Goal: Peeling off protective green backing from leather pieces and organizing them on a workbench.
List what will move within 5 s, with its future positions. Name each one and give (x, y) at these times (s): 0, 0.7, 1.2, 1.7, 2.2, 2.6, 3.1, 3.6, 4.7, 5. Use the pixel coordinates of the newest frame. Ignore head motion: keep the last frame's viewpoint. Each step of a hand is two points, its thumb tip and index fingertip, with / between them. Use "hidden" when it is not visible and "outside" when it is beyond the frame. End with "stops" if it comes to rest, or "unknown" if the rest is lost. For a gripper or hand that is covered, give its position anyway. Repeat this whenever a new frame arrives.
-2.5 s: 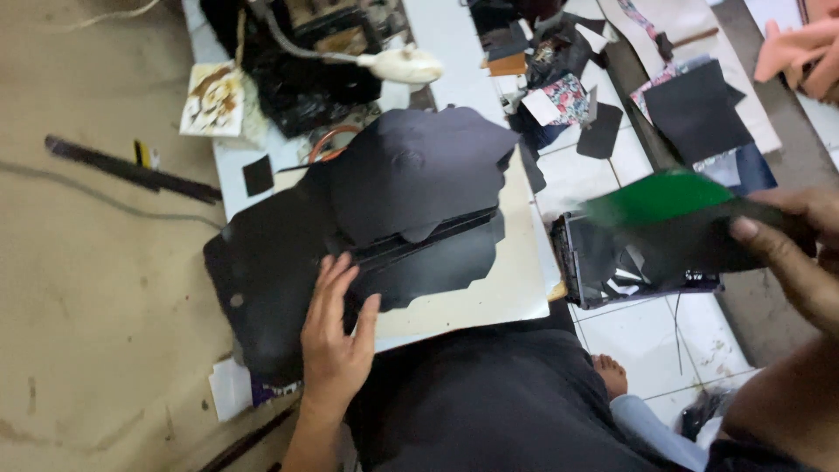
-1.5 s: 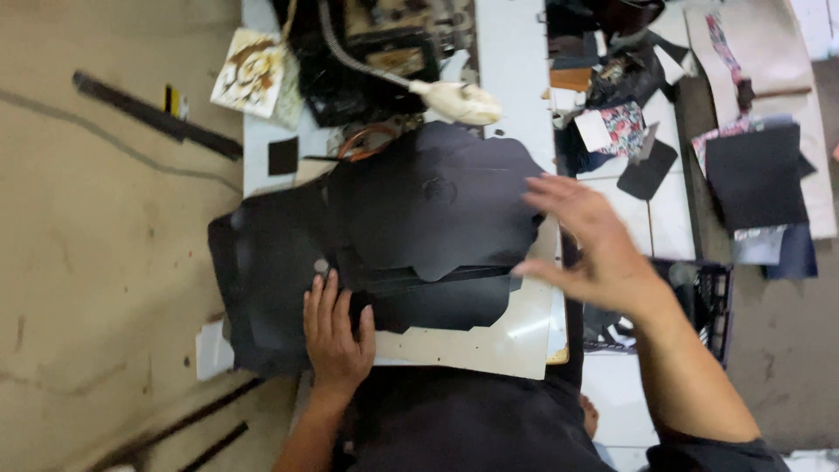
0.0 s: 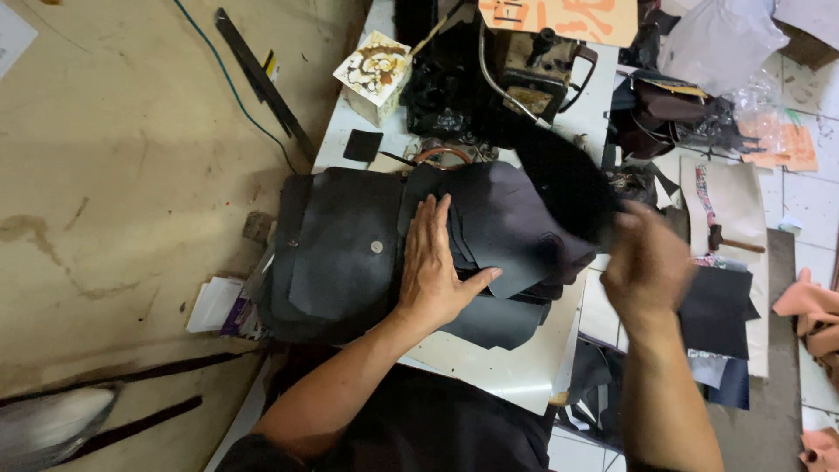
black leather flap with snap: (564, 181) (493, 242) (510, 222) (482, 207) (458, 193) (467, 188) (468, 194) (454, 190) (451, 184) (445, 193)
left hand: (498, 272)/(445, 196) (433, 239)/(421, 197) (481, 279)/(490, 242) (501, 293)/(487, 240) (446, 285)/(442, 231) (447, 256)/(452, 238) (455, 263)/(455, 210) (432, 258)/(440, 227) (417, 225)/(410, 217) (430, 218)/(423, 196)
right hand: (608, 226)/(616, 212) (556, 236)/(544, 229) (513, 234)/(518, 222) (503, 246)/(504, 238) (476, 296)/(468, 267) (468, 255)/(464, 228) (467, 254)/(463, 234) (451, 256)/(448, 237) (434, 289)/(454, 205) (497, 246)/(488, 229)

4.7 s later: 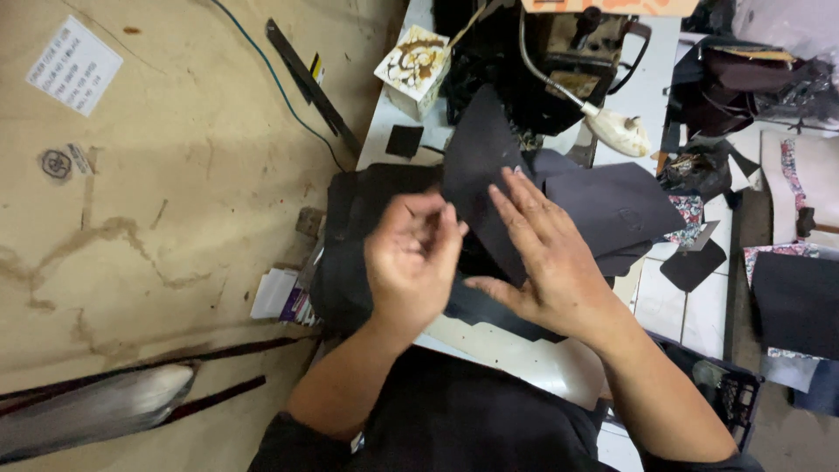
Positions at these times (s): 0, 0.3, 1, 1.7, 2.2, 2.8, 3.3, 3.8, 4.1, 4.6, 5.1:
black leather flap with snap: (488, 177) (482, 185) (483, 180) (488, 192) (473, 199) (477, 200) (476, 200) (466, 215) stops
left hand: (454, 219)/(447, 211) (466, 211)/(460, 189) (499, 253)/(486, 209) (505, 282)/(506, 251) (479, 288)/(483, 277) (473, 296)/(474, 290) (463, 293)/(464, 283) (459, 303)/(463, 295) stops
right hand: (472, 281)/(491, 198) (537, 238)/(527, 221) (516, 259)/(506, 240) (507, 271)/(508, 255) (490, 281)/(486, 267) (481, 285)/(475, 283) (477, 285)/(472, 281) (466, 296)/(462, 291) stops

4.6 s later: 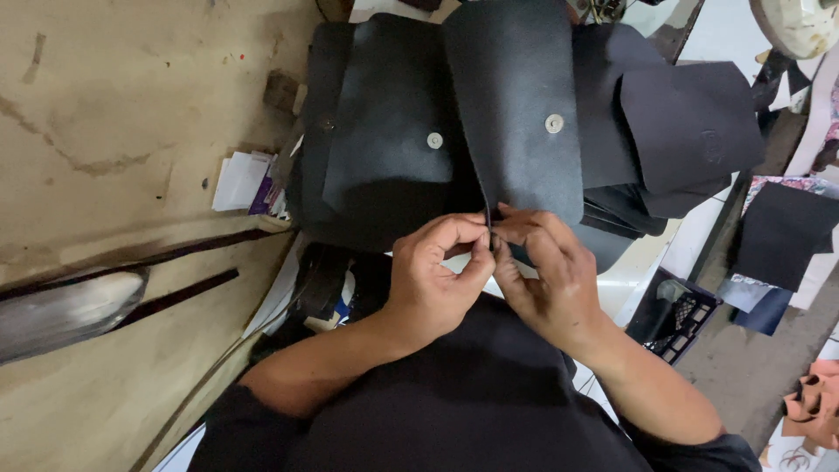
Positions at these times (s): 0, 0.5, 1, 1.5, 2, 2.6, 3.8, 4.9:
black leather flap with snap: (518, 118) (514, 116) (525, 104) (525, 115) (525, 114) (558, 101) (540, 105) (536, 105)
left hand: (484, 240)/(487, 230) (480, 233)/(486, 226) (480, 230)/(482, 220) (484, 232)/(488, 220) (485, 230)/(487, 222) (485, 217)/(488, 206) (492, 224)/(498, 220) (502, 222)/(504, 228)
right hand: (495, 239)/(493, 230) (493, 230)/(488, 225) (496, 224)/(494, 217) (498, 231)/(494, 224) (496, 228)/(492, 224) (497, 213)/(499, 209) (510, 221)/(507, 217) (525, 223)/(515, 223)

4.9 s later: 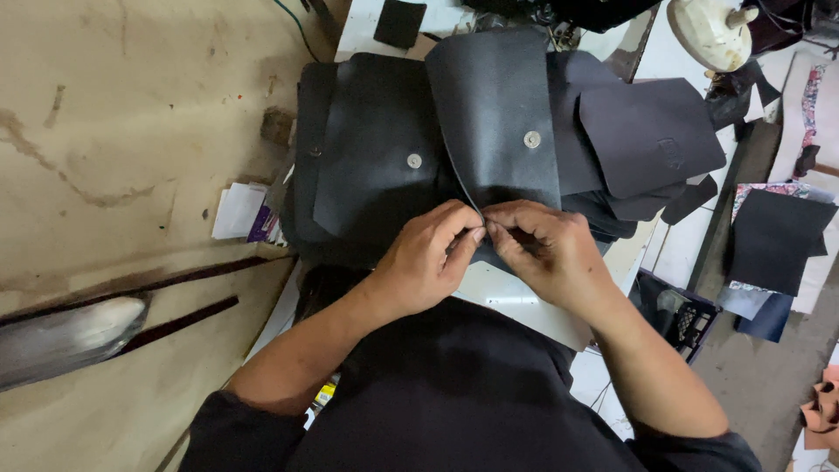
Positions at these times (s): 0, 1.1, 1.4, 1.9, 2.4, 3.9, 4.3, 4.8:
leather piece with green strip: hidden hidden hidden (507, 206) (455, 188) (470, 227) (424, 218) (437, 204)
black leather flap with snap: (496, 125) (518, 125) (500, 136) (559, 114) (476, 140) (620, 134) (520, 158) (629, 153)
left hand: (476, 231)/(478, 237) (489, 219)/(471, 229) (505, 224)/(481, 250) (466, 218)/(452, 247) (488, 238)/(477, 256) (450, 283)/(472, 241) (530, 263)/(516, 190) (517, 224)/(524, 221)
right hand: (493, 229)/(485, 231) (504, 228)/(504, 220) (503, 238)/(504, 192) (599, 167)/(583, 171) (523, 204)/(510, 184) (548, 221)/(552, 166) (538, 216)/(534, 166) (598, 154)/(584, 137)

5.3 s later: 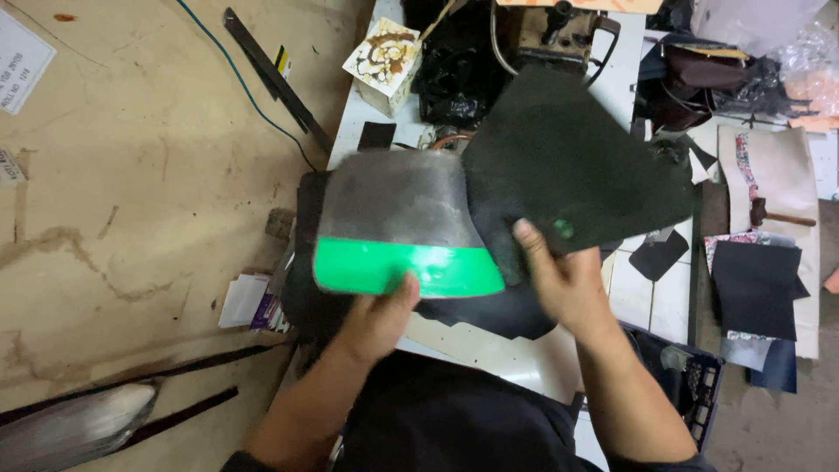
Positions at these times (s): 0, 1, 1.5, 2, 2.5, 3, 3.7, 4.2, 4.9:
leather piece with green strip: (404, 226) (382, 246) (336, 336) (227, 345) (328, 332) (743, 388) hidden hidden hidden
black leather flap with snap: (570, 170) (511, 215) (660, 169) hidden hidden hidden hidden hidden hidden
embossed leather flap with snap: (590, 203) (590, 203) (590, 203) (590, 203) (590, 203) (590, 203) (590, 203) (588, 200) (569, 306)
left hand: (434, 307)/(451, 295) (439, 296)/(447, 308) (355, 400)/(373, 385) (281, 398)/(295, 388) (339, 411)/(350, 393) (482, 337)/(494, 311) (481, 328)/(481, 321) (479, 329)/(479, 321) (456, 346)/(462, 248)
right hand: (521, 222)/(524, 199) (509, 259)/(522, 224) (698, 227)/(719, 203) (552, 187)/(600, 141) (401, 327)/(387, 252) (536, 435)/(546, 423) (641, 283)/(640, 265) (548, 254)/(577, 204) (639, 220)/(620, 218)

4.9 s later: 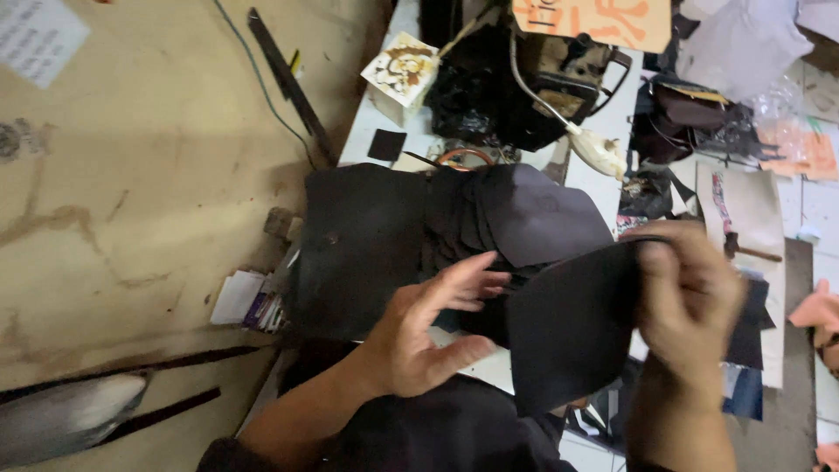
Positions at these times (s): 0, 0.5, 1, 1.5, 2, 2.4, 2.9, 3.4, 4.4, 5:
embossed leather flap with snap: (577, 321) (481, 265) (495, 259) (497, 255) (462, 216) (486, 237) (500, 200) (510, 204) (504, 205) (501, 212)
left hand: (488, 350)/(491, 257) (446, 258)/(448, 234) (468, 263)/(472, 245) (465, 257)/(471, 244) (432, 186)/(415, 162) (503, 276)/(495, 247) (498, 273)/(497, 257) (502, 286)/(505, 278) (486, 286)/(490, 279) (476, 286)/(480, 281)
right hand: (653, 242)/(634, 239) (464, 276)/(476, 249) (477, 263)/(479, 251) (473, 276)/(476, 251) (511, 297)/(496, 267) (517, 268)/(510, 252) (508, 290)/(504, 259) (510, 283)/(503, 274) (501, 283)/(495, 281) (488, 286)/(483, 282)

